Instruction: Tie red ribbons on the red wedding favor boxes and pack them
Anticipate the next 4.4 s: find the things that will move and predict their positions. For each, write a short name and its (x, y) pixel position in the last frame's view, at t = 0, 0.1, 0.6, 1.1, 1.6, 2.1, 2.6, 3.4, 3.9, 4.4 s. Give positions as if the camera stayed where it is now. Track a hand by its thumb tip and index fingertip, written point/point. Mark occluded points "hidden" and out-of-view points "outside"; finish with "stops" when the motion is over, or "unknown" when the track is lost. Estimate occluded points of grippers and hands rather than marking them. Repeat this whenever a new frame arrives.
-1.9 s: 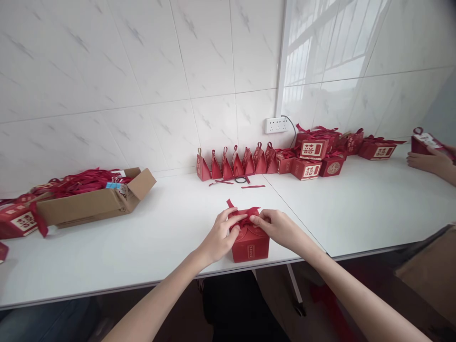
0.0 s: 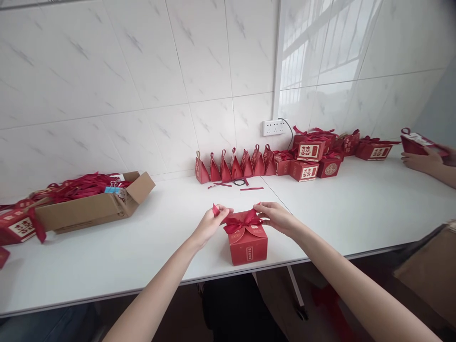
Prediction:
red square favor box with ribbon bow: (247, 238) (248, 241) (248, 242) (249, 241) (248, 242) (251, 244) (254, 230) (318, 221) (400, 254) (427, 265)
left hand: (231, 208)/(228, 215) (234, 205)/(231, 212) (230, 204)/(229, 212) (230, 223)/(222, 241) (230, 229)/(225, 244) (227, 236)/(226, 247) (233, 241)/(235, 221) (288, 219)/(285, 205) unknown
right hand: (250, 205)/(254, 212) (248, 201)/(255, 208) (247, 202)/(252, 208) (262, 219)/(272, 236) (260, 222)/(267, 230) (269, 221)/(271, 231) (269, 231)/(255, 221) (325, 283)/(342, 250) (406, 334)/(404, 294) outside

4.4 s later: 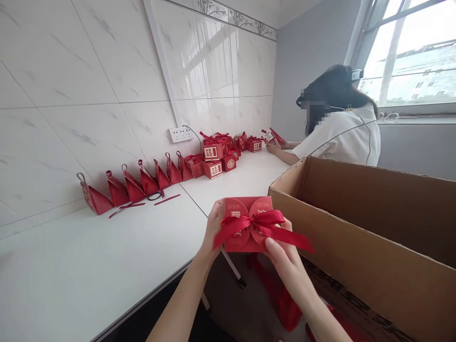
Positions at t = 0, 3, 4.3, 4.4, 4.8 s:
red double-happiness favor box with ribbon: hidden (98, 249) (107, 238) (108, 237) (118, 228)
left hand: (231, 202)/(233, 202) (189, 250)/(193, 241) (95, 232)/(99, 230) (86, 236)/(91, 239) (113, 266)/(110, 272)

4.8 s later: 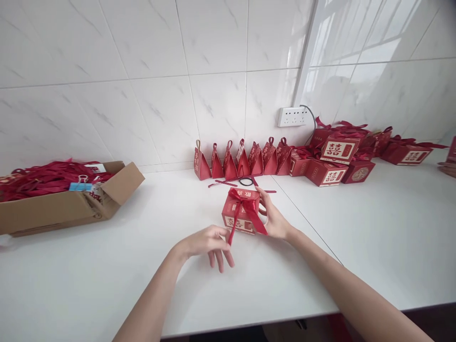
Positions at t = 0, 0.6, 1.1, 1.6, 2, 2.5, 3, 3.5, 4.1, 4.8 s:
red double-happiness favor box with ribbon: (241, 211) (233, 219) (238, 226) (240, 226) (242, 223) (243, 215) (239, 214) (240, 209) (260, 189) (238, 209)
left hand: (230, 251)/(225, 254) (226, 209)/(224, 211) (223, 212)/(220, 218) (224, 215)/(224, 228) (223, 209)/(226, 220) (224, 212)/(224, 225) (220, 210)/(217, 220) (242, 222)/(228, 195) (233, 219)/(227, 198) (227, 212)/(219, 203)
right hand: (247, 228)/(255, 185) (247, 243)/(243, 195) (261, 213)/(248, 213) (256, 203)/(257, 213) (255, 202)/(248, 207) (257, 202)/(250, 206) (249, 236)/(252, 186) (249, 226)/(254, 185) (279, 184)/(258, 187) (249, 226)/(248, 197)

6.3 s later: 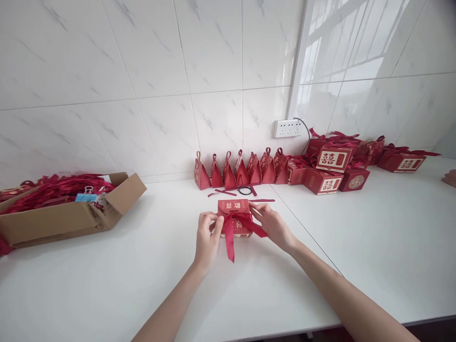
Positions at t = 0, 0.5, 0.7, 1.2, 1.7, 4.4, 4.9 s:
left hand: (221, 217)/(221, 224) (220, 217)/(221, 225) (221, 217)/(221, 225) (221, 215)/(220, 226) (251, 223)/(250, 232) (253, 234)/(255, 223) (250, 227)/(254, 220)
right hand: (262, 208)/(253, 210) (255, 208)/(254, 218) (255, 207)/(256, 219) (245, 249)/(246, 199) unknown

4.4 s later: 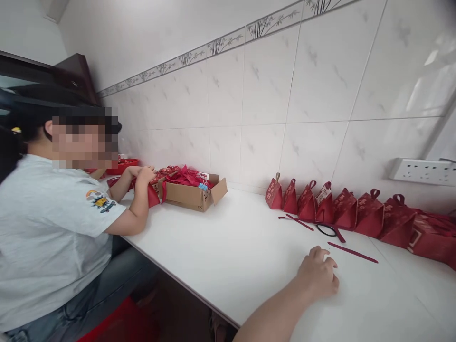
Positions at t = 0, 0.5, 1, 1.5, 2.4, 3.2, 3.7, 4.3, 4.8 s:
red triangular favor bag with gold print: (396, 224) (396, 224) (396, 224) (396, 224) hidden (410, 203) (395, 216) (403, 219) (403, 219)
red windowed favor bag with wedding couple card: (325, 207) (325, 207) (325, 207) (325, 207) (325, 207) (325, 207) (325, 207) (334, 200) (285, 211)
left hand: (339, 281)/(342, 269) (335, 270)/(341, 265) (325, 254)/(333, 259) (327, 252)/(329, 259) (327, 258)/(329, 264) (326, 258)/(331, 266) (327, 259)/(331, 265) (332, 269)/(339, 276) (335, 277)/(343, 282)

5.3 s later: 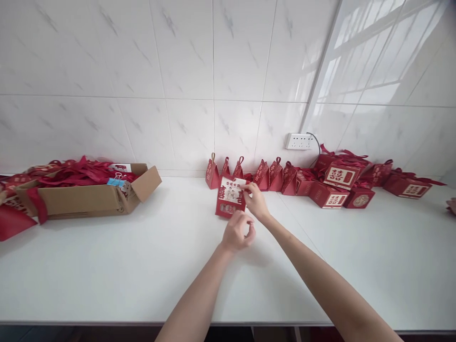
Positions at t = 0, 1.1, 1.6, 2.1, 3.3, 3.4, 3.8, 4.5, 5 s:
red windowed favor bag with wedding couple card: (231, 199) (260, 197) (271, 206) (269, 203) (285, 223) (285, 224) (283, 225) (276, 224) (271, 224)
left hand: (249, 225)/(251, 221) (259, 228)/(252, 204) unknown
right hand: (246, 192)/(238, 189) (276, 209)/(275, 196) (293, 242)/(290, 211) (288, 212)/(287, 204) (339, 201)/(308, 195) (342, 201)/(307, 195) (341, 199)/(303, 196) (327, 192)/(298, 198) (328, 203)/(296, 200)

